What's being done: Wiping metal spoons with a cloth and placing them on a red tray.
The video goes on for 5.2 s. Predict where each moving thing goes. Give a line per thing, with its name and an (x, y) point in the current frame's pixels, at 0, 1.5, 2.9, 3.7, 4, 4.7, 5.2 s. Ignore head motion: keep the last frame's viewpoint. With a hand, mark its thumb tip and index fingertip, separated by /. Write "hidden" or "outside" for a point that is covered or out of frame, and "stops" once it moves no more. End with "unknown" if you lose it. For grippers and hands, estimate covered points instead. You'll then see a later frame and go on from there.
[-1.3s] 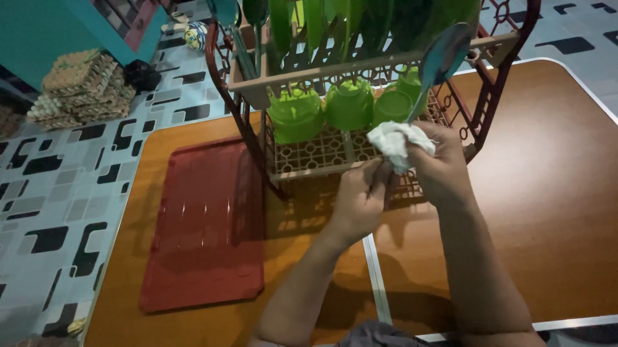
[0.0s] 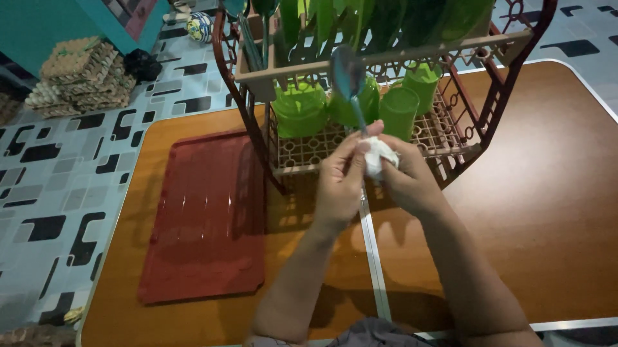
metal spoon: (358, 111) (336, 126) (320, 130) (400, 117) (400, 153) stops
white cloth: (379, 156) (367, 170) (355, 183) (392, 142) (419, 126) (422, 119) (423, 121)
left hand: (368, 146)/(385, 133) (351, 140)/(365, 138) (331, 138)/(347, 137) (387, 161)/(395, 168) (393, 162)/(401, 173) (398, 169)/(405, 181) (395, 167)/(404, 179)
right hand: (375, 161)/(359, 157) (364, 173)/(350, 169) (364, 190)/(348, 191) (393, 149)/(380, 140) (417, 122)/(408, 130) (421, 114)/(408, 115) (422, 117)/(411, 123)

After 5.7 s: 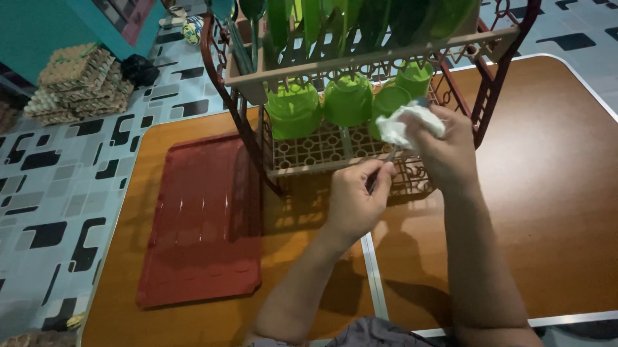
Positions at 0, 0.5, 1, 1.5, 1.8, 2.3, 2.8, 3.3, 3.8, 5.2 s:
metal spoon: (393, 153) (387, 138) (393, 148) (393, 149) (398, 149) (405, 143) (399, 150) (402, 149) (389, 154) (381, 152)
white cloth: (408, 125) (389, 131) (409, 115) (405, 117) (420, 106) (451, 94) (415, 115) (430, 103) (398, 125) (394, 133)
left hand: (392, 164)/(396, 178) (377, 163)/(382, 175) (389, 162)/(395, 174) (389, 160)/(396, 173) (392, 163)/(398, 174) (391, 162)/(401, 176) (385, 173)/(395, 181) (387, 167)/(389, 171) (377, 170)/(372, 176) (371, 164)/(374, 167)
right hand: (400, 119)/(401, 126) (375, 143)/(379, 128) (413, 105)/(404, 111) (397, 108)/(402, 114) (420, 99)/(414, 114) (450, 97)/(438, 81) (407, 113)/(403, 106) (426, 102)/(413, 113) (391, 121)/(409, 120) (381, 131)/(398, 120)

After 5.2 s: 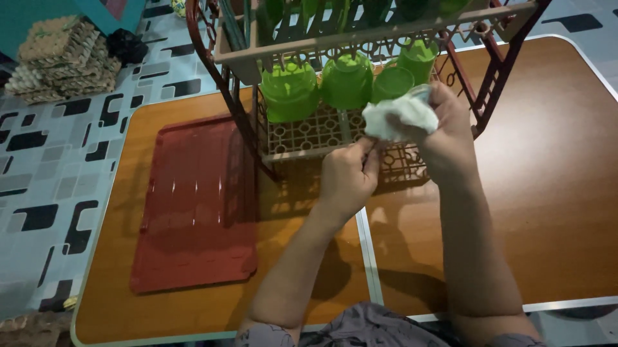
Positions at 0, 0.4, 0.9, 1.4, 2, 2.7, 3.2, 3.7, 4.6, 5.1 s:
metal spoon: (384, 137) (405, 136) (388, 128) (402, 131) (396, 129) (410, 136) (412, 140) (403, 138) (397, 138) (397, 139)
white cloth: (399, 117) (443, 86) (408, 101) (433, 91) (422, 96) (484, 75) (436, 88) (422, 95) (422, 102) (416, 103)
left hand: (373, 149)/(376, 152) (394, 150)/(388, 160) (376, 146)/(379, 162) (389, 146)/(393, 163) (384, 144)/(389, 165) (394, 156)/(391, 178) (406, 159)/(417, 179) (398, 153)/(404, 178) (395, 151)/(406, 180) (393, 151)/(400, 177)
right hand: (386, 114)/(404, 102) (439, 84)/(430, 93) (396, 108)/(400, 93) (432, 95)/(415, 93) (428, 95)/(414, 91) (481, 83)/(449, 68) (428, 86)/(418, 92) (411, 93)/(407, 100) (399, 96)/(410, 100) (394, 98)/(404, 104)

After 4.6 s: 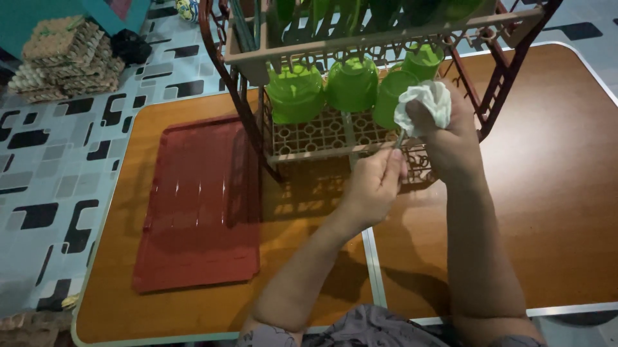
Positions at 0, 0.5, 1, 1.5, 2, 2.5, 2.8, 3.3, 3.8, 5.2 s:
metal spoon: (399, 141) (398, 141) (399, 141) (393, 142) (387, 141) (390, 142) (401, 138) (399, 140) (395, 137) (380, 143)
white cloth: (423, 105) (418, 107) (420, 105) (413, 109) (410, 111) (410, 109) (425, 98) (423, 100) (419, 105) (393, 109)
left hand: (396, 153)/(407, 182) (394, 153)/(401, 178) (397, 157)/(401, 181) (394, 153)/(397, 180) (387, 148)/(391, 172) (391, 152)/(392, 177) (395, 156)/(399, 178) (395, 155)/(400, 176) (394, 155)/(396, 177) (395, 157)/(387, 179)
right hand: (401, 100)/(412, 103) (396, 101)/(405, 107) (399, 99)/(405, 102) (390, 108)/(398, 105) (383, 118)/(394, 106) (389, 107)/(397, 105) (415, 91)/(408, 112) (418, 91)/(409, 109) (405, 96)/(402, 104) (376, 111)/(377, 118)

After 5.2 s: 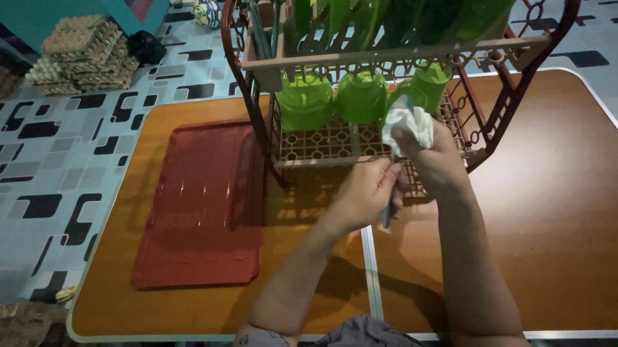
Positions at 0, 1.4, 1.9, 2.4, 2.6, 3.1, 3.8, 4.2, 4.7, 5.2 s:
metal spoon: (393, 158) (396, 158) (394, 146) (420, 157) (410, 154) (413, 159) (400, 132) (396, 130) (398, 126) (387, 119)
white cloth: (408, 126) (437, 124) (459, 117) (458, 116) (435, 121) (435, 121) (412, 134) (407, 137) (410, 137) (398, 146)
left hand: (407, 173)/(398, 194) (388, 176)/(378, 193) (389, 163)/(391, 189) (411, 181)/(407, 207) (411, 170)/(402, 192) (415, 182)/(404, 201) (404, 184)/(395, 192) (400, 185)/(391, 191) (403, 184)/(397, 194) (383, 185)/(380, 187)
right hand: (390, 127)/(390, 133) (428, 115)/(427, 131) (457, 109)/(432, 118) (452, 107)/(438, 119) (424, 112)/(414, 120) (417, 115)/(415, 123) (399, 131)/(398, 136) (392, 133)/(391, 137) (390, 133)/(394, 136) (376, 149)/(381, 153)

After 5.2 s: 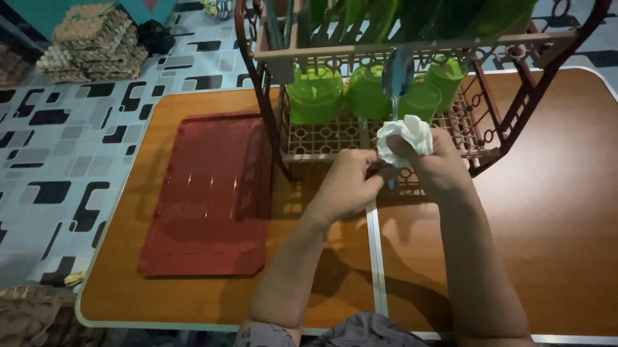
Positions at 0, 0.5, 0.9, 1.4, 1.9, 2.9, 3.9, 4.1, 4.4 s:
metal spoon: (395, 111) (386, 125) (352, 134) (355, 138) (347, 126) (363, 126) (412, 155) (400, 153) (408, 153)
white cloth: (405, 139) (397, 140) (372, 171) (373, 176) (371, 172) (425, 128) (435, 122) (412, 135) (432, 122)
left hand: (388, 178)/(384, 180) (371, 135)/(384, 144) (353, 122)/(366, 129) (354, 121)/(369, 127) (347, 118)/(360, 116) (368, 128)/(380, 131) (411, 166)/(417, 169) (400, 162)/(408, 165) (407, 162)/(414, 167)
right hand: (383, 141)/(387, 146) (379, 147)/(374, 155) (357, 192)/(358, 193) (359, 195)/(366, 198) (352, 192)/(352, 198) (416, 137)/(425, 114) (426, 116)/(420, 128) (397, 136)/(399, 141) (426, 115)/(416, 124)

